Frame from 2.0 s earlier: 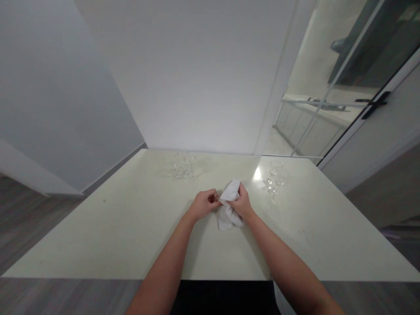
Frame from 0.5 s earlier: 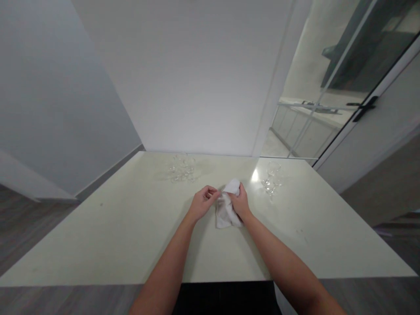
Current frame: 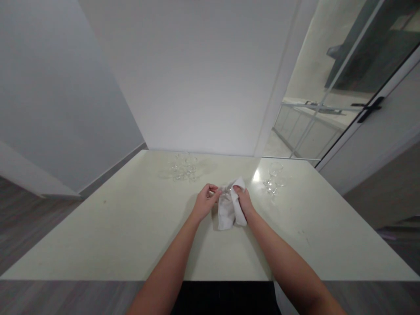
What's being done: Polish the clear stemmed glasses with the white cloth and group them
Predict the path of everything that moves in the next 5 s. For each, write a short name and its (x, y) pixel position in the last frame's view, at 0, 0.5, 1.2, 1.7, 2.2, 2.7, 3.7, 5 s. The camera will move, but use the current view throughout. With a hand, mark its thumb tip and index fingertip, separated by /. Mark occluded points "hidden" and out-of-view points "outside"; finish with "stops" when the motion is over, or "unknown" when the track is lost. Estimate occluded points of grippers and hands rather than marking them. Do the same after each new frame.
white cloth: (231, 207) (229, 207) (229, 210) (235, 207) (236, 205) (231, 209) (224, 216) (226, 219)
clear stemmed glass: (224, 191) (223, 191) (226, 192) (230, 194) (231, 196) (226, 190) (215, 191) (216, 190)
left hand: (222, 193)/(219, 192) (214, 187)/(211, 191) (217, 187)/(218, 196) (229, 199)/(226, 203) (229, 198)/(226, 198) (225, 195)/(222, 185) (222, 191)/(217, 186) (221, 191)/(220, 184)
right hand: (234, 187)/(233, 188) (227, 196)/(233, 186) (230, 197)/(232, 186) (232, 192)/(234, 191) (235, 187)/(234, 189) (232, 188)/(225, 189) (219, 204)/(218, 200) (218, 202)/(216, 200)

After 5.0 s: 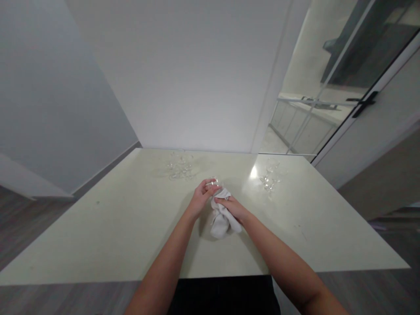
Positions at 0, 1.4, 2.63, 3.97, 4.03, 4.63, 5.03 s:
white cloth: (223, 216) (227, 200) (221, 212) (227, 215) (227, 215) stops
clear stemmed glass: (213, 187) (198, 185) (206, 186) (217, 198) (217, 199) (212, 200) (211, 198)
left hand: (218, 188)/(217, 181) (190, 181)/(195, 174) (216, 192)/(206, 176) (230, 209)/(229, 194) (229, 210)/(228, 195) (223, 196)/(219, 198) (231, 201)/(219, 197)
right hand: (214, 200)/(213, 197) (229, 186)/(227, 186) (221, 193)/(219, 199) (228, 200)/(227, 198) (229, 201)/(229, 200) (225, 202)/(227, 202) (224, 202)/(227, 203)

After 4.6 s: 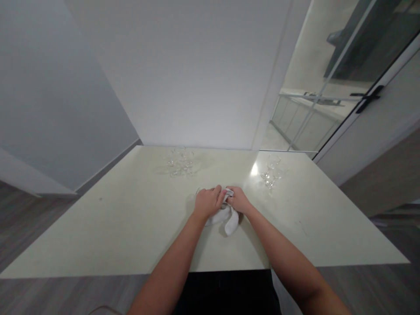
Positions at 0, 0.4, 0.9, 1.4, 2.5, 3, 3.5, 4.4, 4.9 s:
white cloth: (226, 214) (227, 214) (226, 215) (226, 213) (226, 214) (228, 195) (228, 204) (227, 208) (224, 199)
clear stemmed glass: (213, 196) (212, 195) (214, 197) (216, 196) (213, 197) (214, 189) (217, 188) (219, 188) (195, 176)
left hand: (224, 192)/(220, 195) (231, 198)/(220, 194) (232, 200)/(221, 193) (230, 198)/(222, 190) (231, 200)/(221, 194) (221, 189)/(213, 180) (222, 188)/(225, 182) (224, 191)/(221, 182) (201, 176)/(191, 165)
right hand: (226, 199)/(228, 199) (225, 199)/(228, 199) (228, 197)/(230, 197) (229, 195)/(232, 195) (226, 198)/(225, 192) (232, 185)/(228, 182) (222, 195)/(222, 185) (219, 199)/(218, 185) (229, 187)/(224, 184)

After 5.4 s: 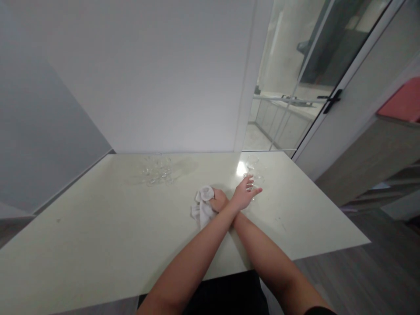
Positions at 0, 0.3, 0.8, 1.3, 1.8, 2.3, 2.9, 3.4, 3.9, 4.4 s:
white cloth: (203, 207) (204, 208) (205, 210) (204, 211) (204, 211) (204, 211) (214, 196) (222, 183) (216, 194) (214, 195)
clear stemmed glass: (256, 183) (262, 187) (257, 200) (256, 200) (256, 199) (256, 199) (256, 195) (255, 191) stops
left hand: (263, 189)/(256, 176) (270, 196)/(260, 184) (266, 217)/(258, 204) (267, 220)/(260, 207) (267, 220)/(260, 206) (266, 219)/(260, 202) (266, 215)/(262, 199) (228, 188)/(226, 176) (195, 170)/(194, 167) (172, 168)/(167, 170)
right hand: (209, 195)/(206, 189) (207, 198)/(202, 197) stops

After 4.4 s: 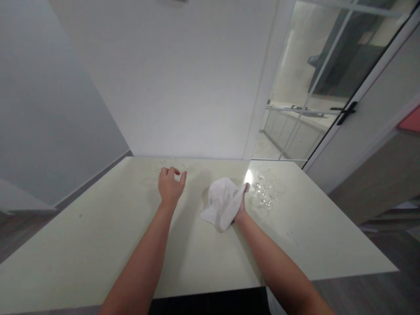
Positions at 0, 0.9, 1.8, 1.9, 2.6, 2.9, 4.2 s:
white cloth: (223, 202) (229, 208) (227, 210) (227, 210) (229, 205) (229, 207) (228, 204)
clear stemmed glass: (173, 178) (222, 195) (220, 198) (221, 198) (222, 197) (223, 197) (222, 202)
left hand: (185, 173)/(180, 175) (228, 199)/(225, 188) (221, 202)/(221, 187) (220, 204)/(223, 187) (221, 200)/(223, 194) (222, 198)/(223, 194) (227, 199)/(224, 208)
right hand: (247, 185)/(222, 183) (232, 185)/(221, 188) (224, 191)/(223, 189) (224, 193)/(226, 188) (231, 187)/(231, 186) (230, 188)/(230, 188) (229, 188)/(229, 190)

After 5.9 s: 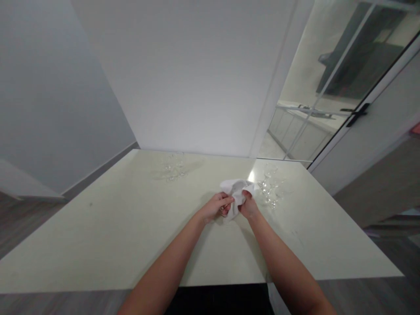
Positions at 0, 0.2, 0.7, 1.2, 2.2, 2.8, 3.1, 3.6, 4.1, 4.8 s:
white cloth: (236, 194) (236, 198) (234, 200) (234, 200) (235, 204) (235, 202) (231, 201) (230, 205) (230, 205) (235, 203)
clear stemmed glass: (230, 202) (232, 197) (230, 197) (230, 197) (232, 196) (232, 192) (227, 196) (225, 199) (227, 197) (229, 202)
left hand: (236, 199)/(231, 205) (237, 199)/(231, 202) (234, 194)/(230, 202) (237, 203)/(231, 203) (233, 194)/(233, 208) (229, 189)/(230, 207) (231, 190)/(232, 202) (225, 185)/(232, 201) (227, 187)/(236, 198) (231, 190)/(234, 207)
right hand: (240, 189)/(235, 190) (239, 186)/(238, 186) (236, 185)/(239, 183) (237, 184)/(238, 183) (235, 189)/(234, 188) (242, 183)/(234, 186) (233, 188)/(235, 186) (227, 191)/(230, 186) (235, 185)/(232, 185) (237, 186)/(234, 189)

